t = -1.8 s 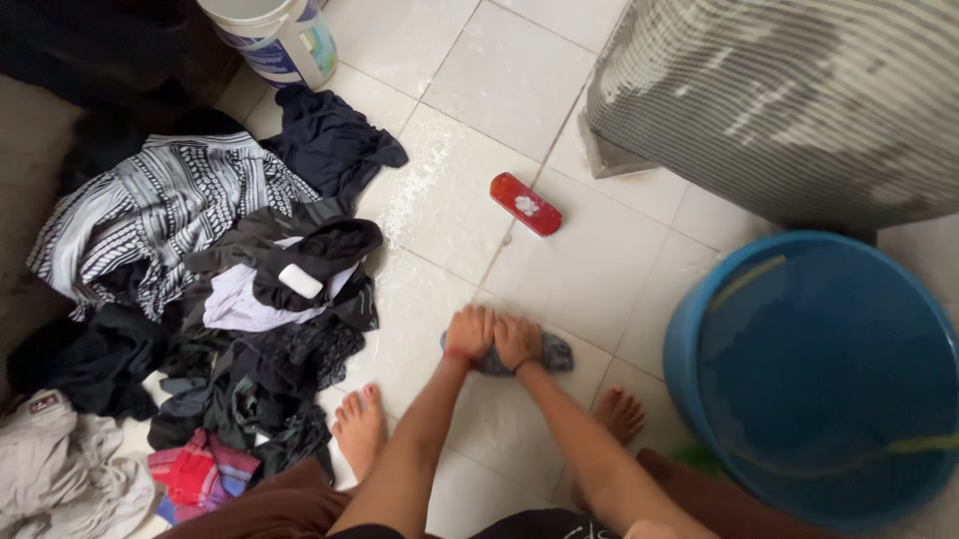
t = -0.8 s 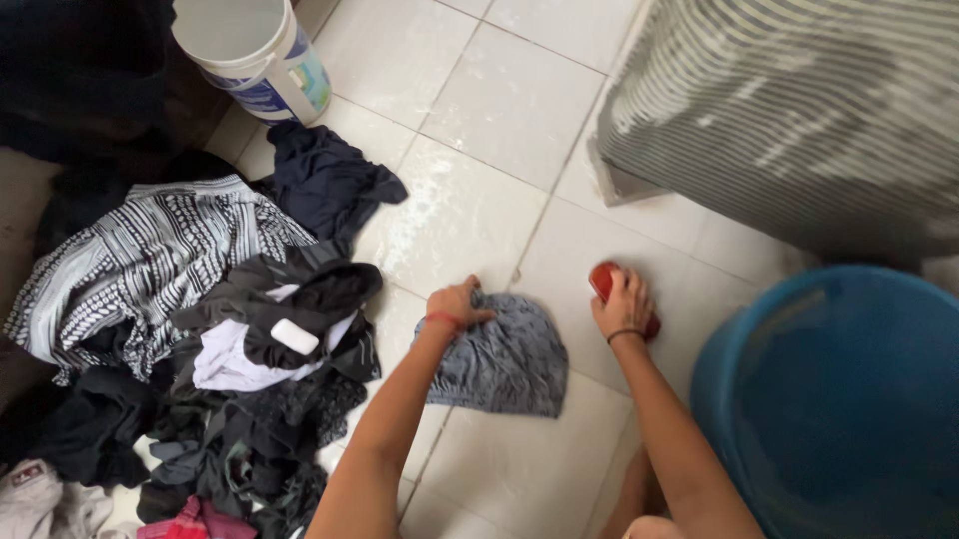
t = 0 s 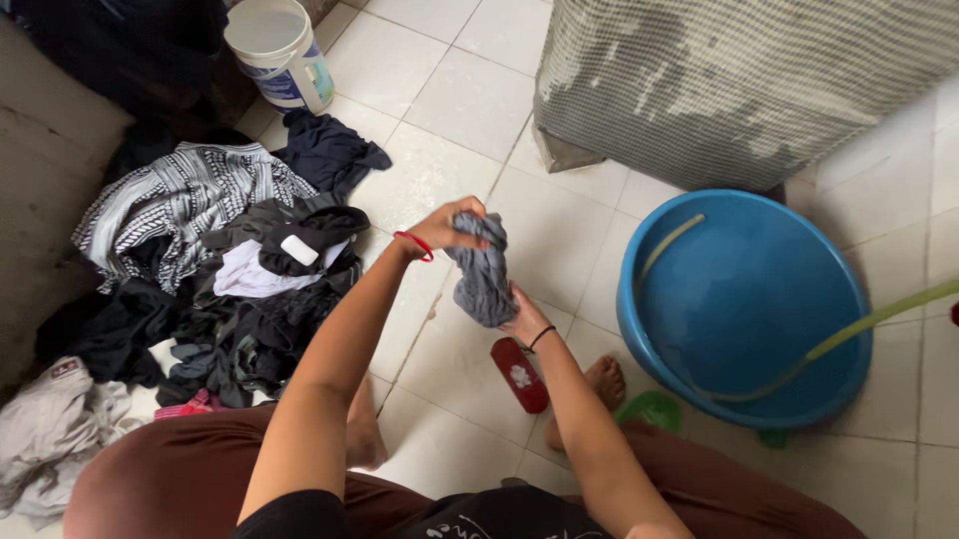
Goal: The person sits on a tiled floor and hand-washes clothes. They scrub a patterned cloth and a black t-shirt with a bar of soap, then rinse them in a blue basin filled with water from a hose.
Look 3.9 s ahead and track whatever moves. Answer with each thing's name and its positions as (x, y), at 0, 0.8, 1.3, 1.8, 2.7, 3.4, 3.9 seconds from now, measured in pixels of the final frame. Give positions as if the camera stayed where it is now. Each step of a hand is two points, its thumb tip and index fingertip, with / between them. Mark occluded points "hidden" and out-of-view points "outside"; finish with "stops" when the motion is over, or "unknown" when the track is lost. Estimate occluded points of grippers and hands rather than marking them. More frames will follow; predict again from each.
grey patterned cloth: (482, 269) (531, 227) (506, 250) (504, 243) (525, 261) (519, 236) (525, 241)
left hand: (484, 248)/(483, 224) (437, 191)/(410, 177) (437, 250)/(438, 242) (498, 239)/(497, 234) (437, 259)/(429, 240) (497, 281)/(508, 259) (553, 285)/(550, 268)
right hand: (509, 285)/(498, 283) (502, 266)/(507, 252) (695, 243)/(685, 237) (641, 218)/(643, 214) (711, 242)/(709, 244) (689, 246)/(705, 248) (625, 210)/(620, 199)

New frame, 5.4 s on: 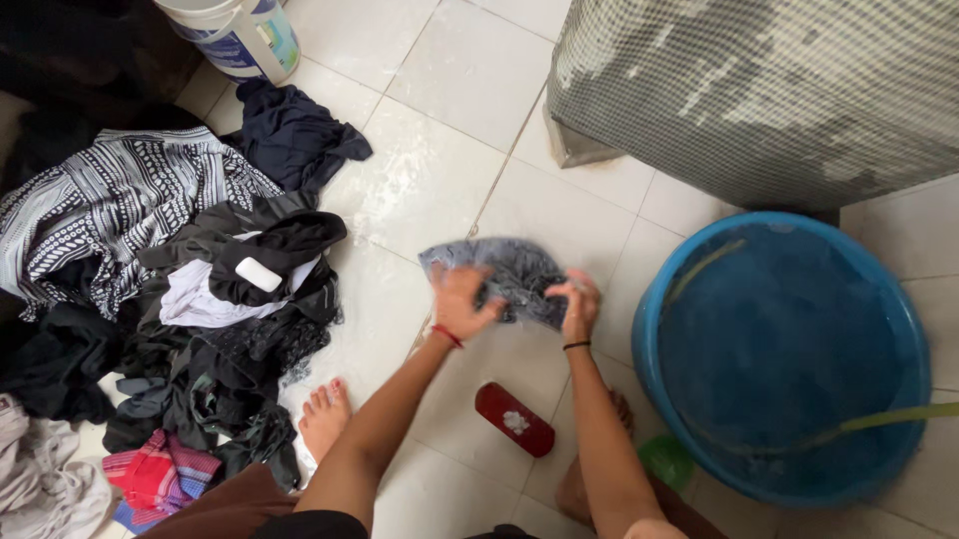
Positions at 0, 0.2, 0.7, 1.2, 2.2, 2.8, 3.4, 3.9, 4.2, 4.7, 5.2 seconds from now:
grey patterned cloth: (506, 280) (497, 273) (501, 297) (493, 321) (491, 303) (486, 319) (551, 346) (848, 424) (808, 377) (775, 340) (780, 387)
left hand: (501, 303)/(487, 273) (441, 266)/(407, 242) (501, 295)/(495, 293) (471, 291)/(453, 272) (492, 294)/(490, 289) (483, 289)/(483, 293) (497, 273)/(540, 289) (763, 354)/(756, 290) (771, 370)/(792, 347) (718, 355)/(712, 337) (731, 314)/(764, 322)
right hand: (572, 284)/(562, 285) (588, 282)/(610, 280) (508, 288)/(507, 282) (533, 289)/(536, 270) (480, 331)/(493, 283) (471, 330)/(487, 299) (612, 353)/(614, 320) (941, 384)/(950, 369) (809, 401)/(819, 379) (748, 391)/(759, 391) (842, 427)/(826, 400)

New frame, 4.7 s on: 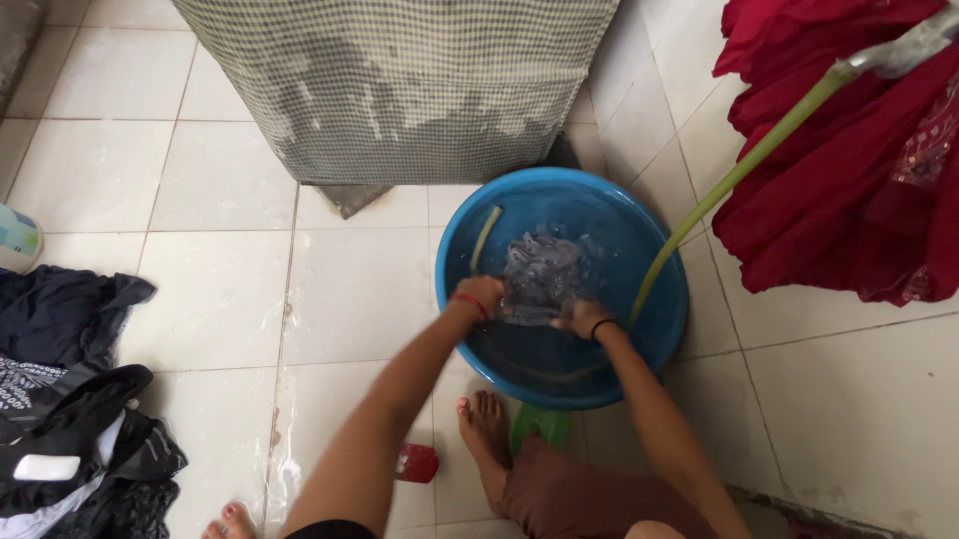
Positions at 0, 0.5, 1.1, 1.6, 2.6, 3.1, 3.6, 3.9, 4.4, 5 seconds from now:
grey patterned cloth: (539, 275) (523, 310) (519, 289) (536, 295) (511, 294) (513, 333) (631, 135) outside hidden hidden
left hand: (507, 308)/(500, 297) (473, 274)/(498, 268) (496, 306)/(520, 276) (461, 244)/(490, 240) (482, 317)/(476, 300) (523, 240)/(532, 216) (436, 277)/(416, 235) (428, 301)/(402, 258) (353, 350)/(321, 324) (135, 435)/(120, 435)
right hand: (547, 324)/(561, 320) (584, 316)/(562, 302) (560, 342)/(546, 293) (623, 285)/(589, 265) (533, 335)/(547, 318) (505, 280)/(530, 233) (743, 7)/outside outside (568, 288)/(594, 265) (206, 434)/(186, 420)

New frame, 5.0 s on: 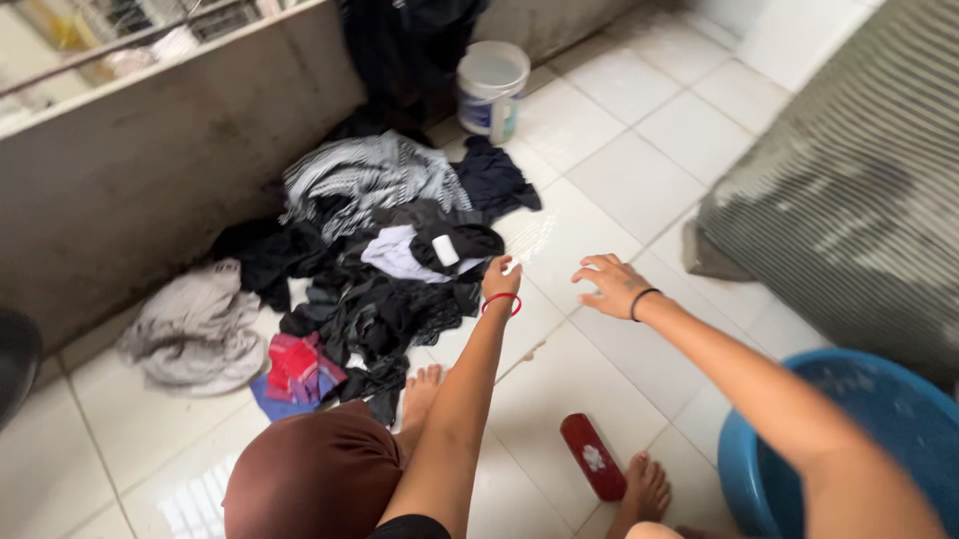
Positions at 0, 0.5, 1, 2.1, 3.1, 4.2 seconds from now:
white soap bar: (445, 250) (445, 244) (461, 248) (666, 333) (678, 392) (664, 393)
black t-shirt with white print: (494, 180) (494, 180) (494, 180) (579, 288) (584, 333) (591, 343)
left hand: (520, 263)/(508, 255) (403, 206)/(403, 205) (412, 189)/(393, 169) (590, 339)/(602, 337) (530, 394)/(530, 380) (500, 365)/(498, 358)
right hand: (583, 301)/(578, 283) (452, 247)/(452, 224) (452, 245)/(460, 228) (651, 311)/(658, 311) (666, 375)/(684, 377) (686, 372)/(684, 374)

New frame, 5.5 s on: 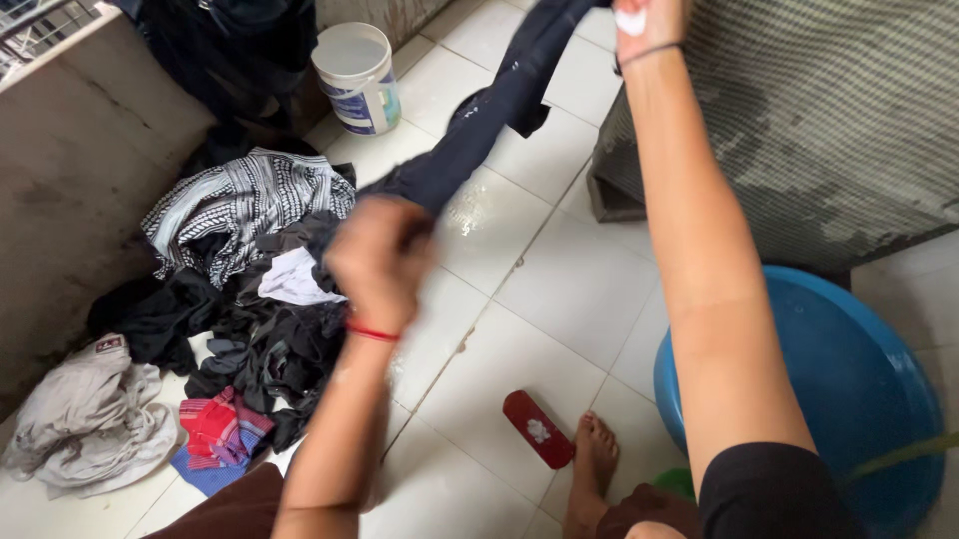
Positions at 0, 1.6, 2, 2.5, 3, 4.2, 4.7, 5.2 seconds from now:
white soap bar: (629, 19) hidden (504, 283) (504, 283) (484, 331) hidden hidden hidden
black t-shirt with white print: (487, 117) (487, 242) (481, 238) (474, 256) (478, 261) (474, 263) stops
left hand: (420, 243)/(420, 230) (488, 335)/(483, 315) (462, 297)/(460, 273) (487, 395)/(479, 366) (484, 425)/(490, 421) (488, 437)/(491, 427) (492, 442)/(492, 427) (472, 428)/(472, 422)
right hand: outside (511, 316)/(506, 312) (528, 291)/(524, 277) (492, 371)/(484, 354) (487, 340)/(477, 334) (476, 386)/(464, 368) (482, 346)/(477, 324) (425, 338)/(417, 317)

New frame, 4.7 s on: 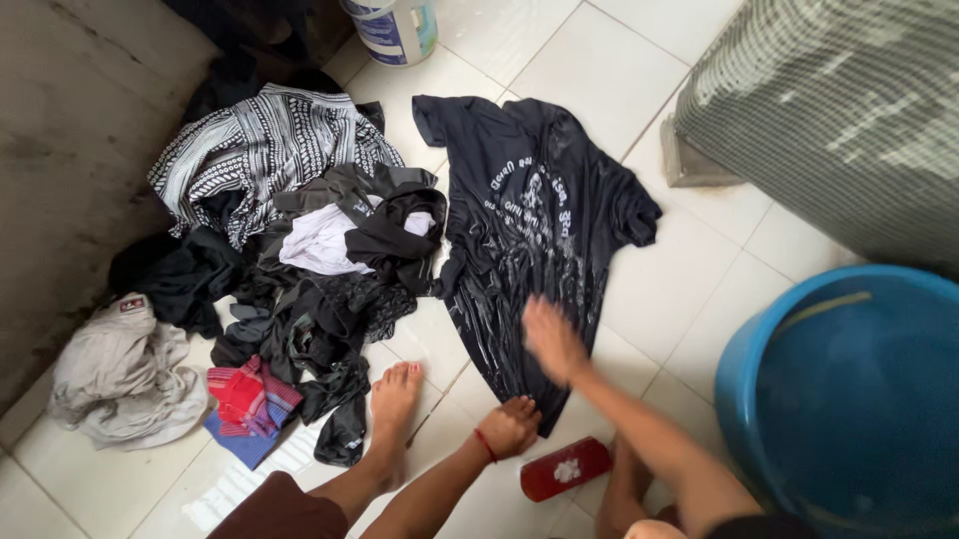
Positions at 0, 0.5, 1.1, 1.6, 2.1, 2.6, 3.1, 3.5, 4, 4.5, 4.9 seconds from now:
white soap bar: hidden hidden (539, 337) (512, 325) (528, 355) (546, 306) hidden hidden hidden hidden hidden
black t-shirt with white print: (527, 240) (529, 234) (523, 257) (532, 248) (534, 246) (533, 240) (543, 254) (537, 257) (543, 256) (541, 259) (553, 259)
left hand: (536, 436)/(537, 417) (515, 421)/(514, 412) (480, 395)/(473, 365) (468, 362)/(464, 338) (428, 360)/(429, 342) (491, 376)/(492, 358) (509, 417)/(515, 401) (513, 428)/(514, 416) (522, 435)/(529, 411) (537, 434)/(524, 428) (541, 410)/(533, 398)
right hand: (531, 331)/(526, 304) (463, 315)/(455, 290) (545, 347)/(540, 331) (517, 327)/(511, 311) (517, 362)/(527, 355) (531, 317)/(536, 310) (534, 277)/(538, 258) (487, 313)/(482, 289) (484, 337)/(473, 322) (494, 374)/(477, 356) (516, 262)/(511, 242)

